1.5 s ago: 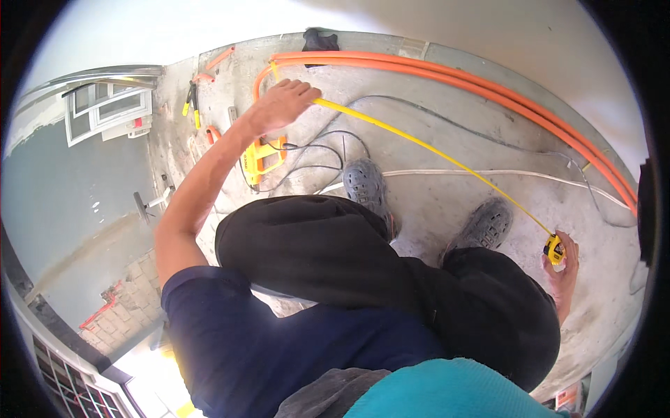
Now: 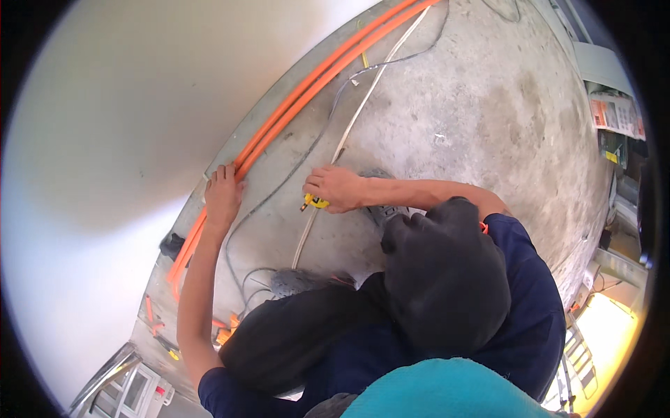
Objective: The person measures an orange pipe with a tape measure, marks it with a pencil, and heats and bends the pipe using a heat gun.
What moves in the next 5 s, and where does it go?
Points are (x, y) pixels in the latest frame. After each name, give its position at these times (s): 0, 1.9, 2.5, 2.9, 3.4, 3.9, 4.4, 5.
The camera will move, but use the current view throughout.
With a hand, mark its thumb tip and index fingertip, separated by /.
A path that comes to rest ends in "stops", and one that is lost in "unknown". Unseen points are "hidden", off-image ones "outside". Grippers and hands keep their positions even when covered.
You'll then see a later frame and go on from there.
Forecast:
orange pipe with a bent end: (274, 131) (220, 192) (225, 191) (225, 191) (237, 180) (237, 185) (240, 200) (249, 205)
yellow pencil: hidden hidden (314, 86) (322, 85) (311, 81) (321, 82) (327, 95) (333, 93)
left hand: (244, 181)/(235, 162) (181, 240)/(176, 238) (183, 243)/(181, 245) (184, 245)/(181, 248) (183, 248)/(180, 247) (185, 255)/(179, 263) (195, 259)/(189, 266) (215, 264)/(203, 272)
right hand: (329, 204)/(313, 188) (318, 65)/(318, 69) (304, 97)/(308, 93) (310, 101)/(312, 96) (297, 102)/(300, 97) (308, 95)/(312, 96) (316, 108)/(318, 104) (322, 112)/(325, 107)

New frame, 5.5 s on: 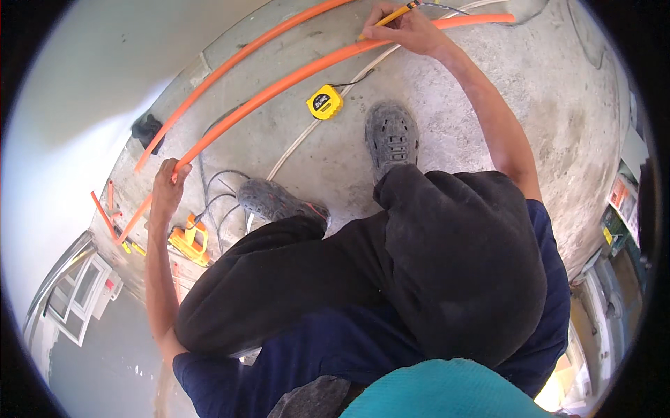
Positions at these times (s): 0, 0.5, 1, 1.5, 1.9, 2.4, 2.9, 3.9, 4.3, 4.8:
orange pipe with a bent end: (246, 109) (249, 111) (248, 110) (248, 109) (249, 108) (250, 106) (250, 104) stops
yellow pencil: (389, 19) (390, 24) (392, 26) (399, 28) (393, 26) (395, 29) (395, 25) (423, 13) (420, 17) (420, 17)
left hand: (190, 162)/(180, 166) (193, 162)/(186, 166) (188, 160)/(183, 160) (189, 160)/(182, 160) (193, 160)/(184, 162) (192, 157)/(187, 154) stops
right hand: (369, 31)/(370, 31) (371, 39)/(374, 36) (371, 40)/(374, 38) (376, 45)/(379, 43) (372, 37)/(378, 38) (371, 40)/(377, 40) (370, 38)/(374, 37) (400, 18)/(404, 18) (398, 23)/(401, 22) (398, 24)/(401, 21)

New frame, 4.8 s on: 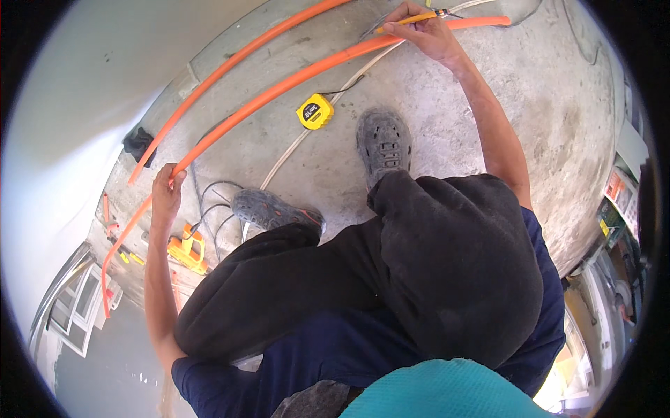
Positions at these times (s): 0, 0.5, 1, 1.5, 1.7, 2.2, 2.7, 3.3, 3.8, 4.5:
yellow pencil: (411, 20) (417, 22) (422, 25) (415, 18) (419, 21) (344, 17) (336, 27) (335, 35) (344, 35) (357, 36)
right hand: (389, 27)/(391, 24) (392, 28)/(396, 25) (401, 37)/(402, 35) (397, 29)/(398, 31) (399, 32)/(397, 33) (331, 35)/(340, 35) (325, 52)/(336, 51) (323, 57)/(327, 55) outside (332, 54)/(341, 48)

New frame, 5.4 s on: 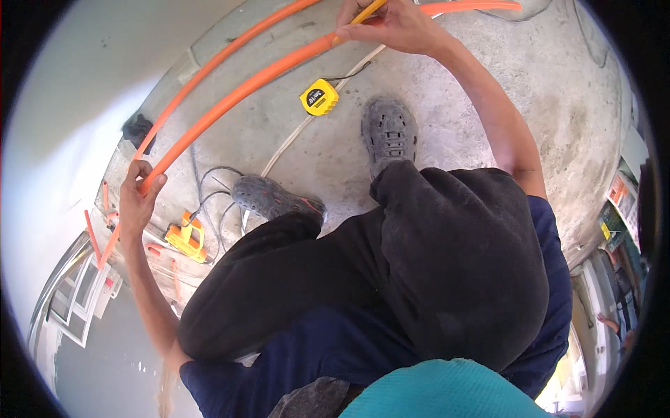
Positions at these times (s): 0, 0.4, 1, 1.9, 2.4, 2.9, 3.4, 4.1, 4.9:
orange pipe with a bent end: (223, 106) (203, 95) (203, 86) (221, 85) (238, 73) (241, 73) (248, 76) (235, 83) (215, 47)
yellow pencil: (365, 14) (349, 6) outside outside outside outside (403, 1) (403, 1) outside
left hand: (165, 171)/(153, 171) (135, 169)/(128, 180) (128, 157)/(132, 172) (153, 149)/(147, 174) (157, 142)/(152, 167) (156, 143)/(152, 168) (165, 151)/(159, 171) (158, 161)/(154, 168) (88, 180)/(89, 205)
right hand: (341, 28)/(348, 24) (343, 9)/(346, 6) (334, 12)/(338, 7) outside outside outside outside outside outside

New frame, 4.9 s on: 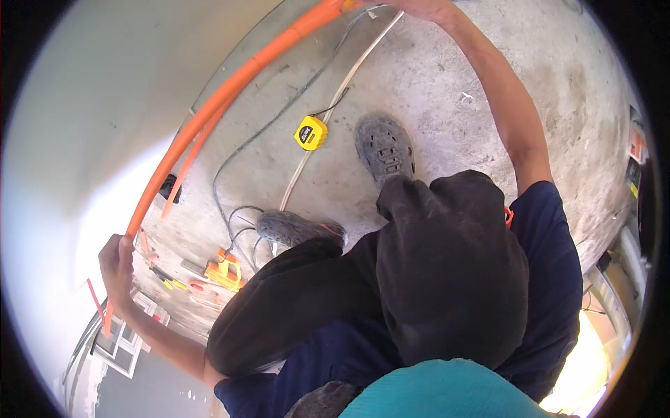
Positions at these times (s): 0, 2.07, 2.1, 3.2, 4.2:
orange pipe with a bent end: (199, 120) (162, 165) (157, 182) (243, 324) (262, 331)
yellow pencil: (349, 5) (476, 5) (469, 14) (268, 209) (199, 169)
left hand: (125, 233)/(129, 253) (128, 226)/(131, 244) (128, 232)/(132, 252) (237, 328)/(247, 338) (292, 342)/(303, 337)
right hand: outside outside (426, 5)/(414, 4) (266, 205)/(263, 200) (208, 174)/(205, 161)

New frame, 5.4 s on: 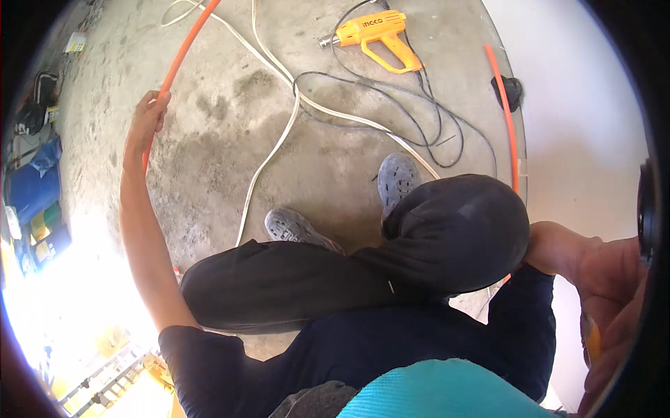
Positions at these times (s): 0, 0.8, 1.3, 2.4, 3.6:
orange pipe with a bent end: (172, 73) (178, 66) (187, 68) (182, 68) (201, 97)
yellow-orange heat gun: (377, 34) (377, 34) (377, 34) (393, 22) outside
left hand: (168, 91)/(167, 99) (176, 83)/(174, 91) (182, 87)/(180, 92) (177, 90)/(176, 91) (329, 46)/(311, 36)

